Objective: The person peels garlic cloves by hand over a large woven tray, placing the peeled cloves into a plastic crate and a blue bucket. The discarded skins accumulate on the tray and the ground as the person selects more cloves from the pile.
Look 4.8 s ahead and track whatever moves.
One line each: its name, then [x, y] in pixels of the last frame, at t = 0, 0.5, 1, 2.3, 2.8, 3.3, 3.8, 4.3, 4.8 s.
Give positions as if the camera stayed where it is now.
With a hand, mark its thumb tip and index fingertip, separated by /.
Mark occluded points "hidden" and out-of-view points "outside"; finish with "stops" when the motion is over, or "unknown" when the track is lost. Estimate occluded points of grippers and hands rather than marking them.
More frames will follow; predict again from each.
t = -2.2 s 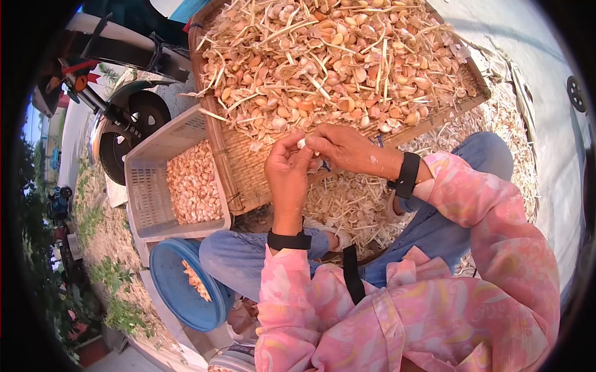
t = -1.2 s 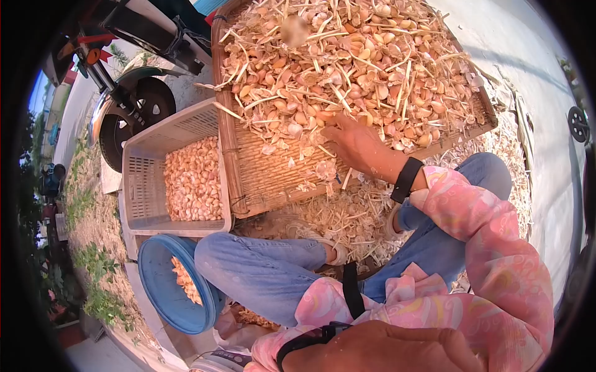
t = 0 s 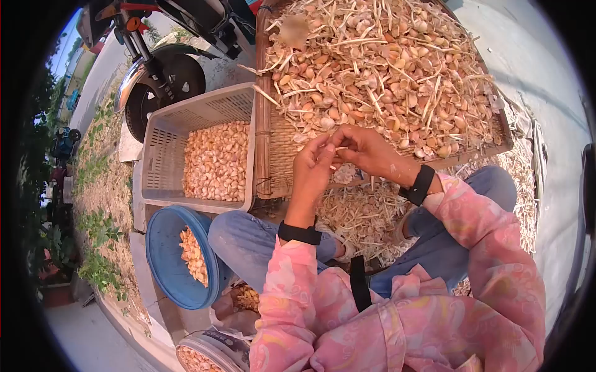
plump white garlic clove: [327, 122] [327, 122] [327, 122] [327, 122] [327, 122] [327, 122] [348, 137] [360, 158] [394, 157]
right hand: [341, 154]/[337, 147] [357, 137]/[358, 136] [338, 148]/[324, 123] [349, 160]/[345, 150] [349, 144]/[351, 146] [345, 143]/[341, 134] [348, 145]/[341, 133] [355, 162]/[352, 155] [370, 137]/[362, 129]

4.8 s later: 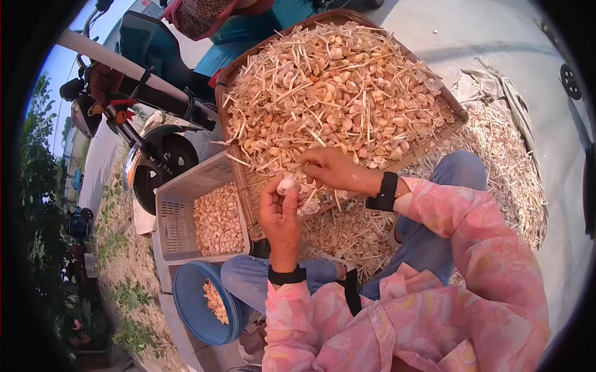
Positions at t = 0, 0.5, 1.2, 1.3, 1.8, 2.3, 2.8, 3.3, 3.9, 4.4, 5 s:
plump white garlic clove: [286, 185] [297, 191] [289, 191] [288, 191] [283, 191] [281, 187] [289, 190] [296, 192] hidden hidden hidden
left hand: [293, 190]/[284, 176] [305, 193]/[298, 181] [304, 174]/[305, 166] [303, 177]/[304, 171] [274, 191]/[284, 175] [283, 188]/[277, 171] [295, 194]/[288, 179] [297, 198]/[296, 186] [287, 198]/[290, 189] [297, 211]/[292, 201] [280, 207]/[286, 200]
right hand: [303, 171]/[298, 167] [307, 194]/[309, 192] [308, 166]/[307, 177] [305, 174]/[304, 171] [305, 156]/[303, 164] [290, 189]/[291, 186] [291, 187]/[297, 185] [299, 195]/[309, 193] [290, 215]/[292, 210] [304, 205]/[306, 199] [308, 187]/[316, 192]

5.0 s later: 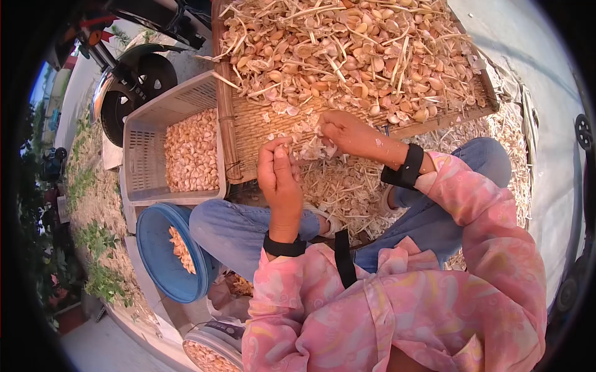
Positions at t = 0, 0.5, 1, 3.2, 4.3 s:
plump white garlic clove: hidden [317, 134] [312, 137] hidden [300, 162]
left hand: [280, 149]/[290, 141] [314, 141]/[313, 122] [304, 137]/[303, 132] [348, 132]/[346, 128] [294, 144]/[306, 149]
right hand: [318, 127]/[325, 136] [318, 108]/[304, 126] [313, 143]/[307, 134] [340, 134]/[342, 122] [331, 122]/[340, 121]

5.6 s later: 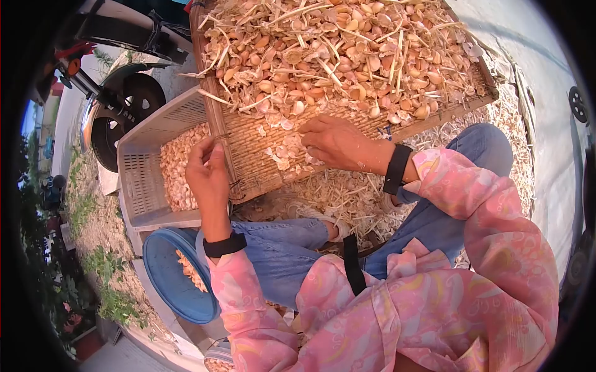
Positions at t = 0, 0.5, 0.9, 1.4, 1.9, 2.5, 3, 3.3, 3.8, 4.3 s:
yellowish garlic clove: [286, 124] [289, 127] [290, 129] [367, 345] hidden hidden [196, 301] hidden hidden hidden
small cream garlic clove: hidden hidden hidden hidden hidden hidden [285, 107] [299, 113] [324, 110] [318, 114]
left hand: [221, 146]/[214, 139] [291, 110]/[281, 106] [292, 130]/[284, 121] [331, 340]/[367, 300] outside outside [173, 291]/[168, 279] [239, 139]/[236, 129] [292, 103]/[286, 101] [237, 121]/[244, 109]
right hand: [315, 150]/[310, 142] [322, 134]/[320, 131] [326, 132]/[321, 126] [315, 132]/[313, 128] [300, 145]/[288, 140] [297, 112]/[290, 108] [287, 102]/[277, 102] [300, 105]/[289, 105] [324, 103]/[316, 102] [315, 107]/[309, 108]

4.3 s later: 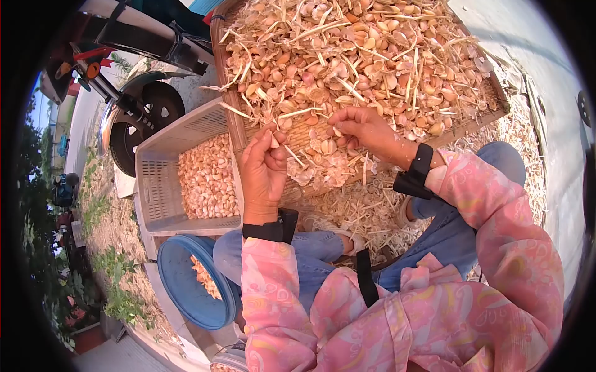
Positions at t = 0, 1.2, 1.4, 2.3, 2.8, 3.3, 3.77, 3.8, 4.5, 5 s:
white-skinned garlic clove: hidden hidden hidden [332, 147] [337, 144] [326, 145] [336, 167] [334, 167] hidden hidden
left hand: [261, 136]/[267, 125] [288, 168]/[276, 156] [315, 150]/[307, 139] [229, 192]/[237, 177] [333, 150]/[331, 139] [330, 149]/[335, 146] [326, 164]/[330, 148] [325, 165]/[328, 149] [310, 136]/[305, 125] [309, 155]/[309, 143]
right hand: [335, 124]/[329, 125] [321, 155]/[313, 137] [328, 153]/[321, 135] [339, 187]/[348, 176] [354, 149]/[353, 145] [335, 150]/[345, 147] [340, 140]/[344, 146] [338, 142]/[344, 144] [358, 173]/[368, 166] [360, 148]/[359, 140]

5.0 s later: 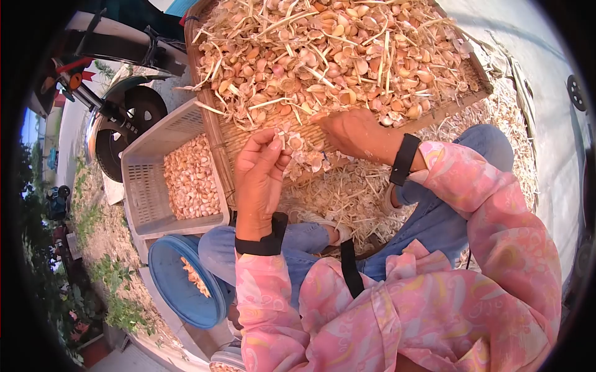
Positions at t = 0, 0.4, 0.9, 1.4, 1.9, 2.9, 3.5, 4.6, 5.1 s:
small papery garlic clove: hidden hidden [308, 132] [294, 156] [299, 158] [275, 137] [290, 148] [254, 204] hidden
left hand: [276, 145]/[276, 133] outside [184, 227]/[171, 211] [292, 163]/[290, 150] [286, 167]/[287, 153] [272, 141]/[267, 131] [283, 146]/[282, 140] [246, 213]/[244, 195] outside
right hand: [333, 136]/[332, 127] [325, 144]/[321, 136] [311, 137]/[315, 134] [297, 155]/[299, 157] [296, 152]/[308, 156] [283, 143]/[286, 132] [301, 146]/[298, 140] outside [304, 118]/[300, 113]

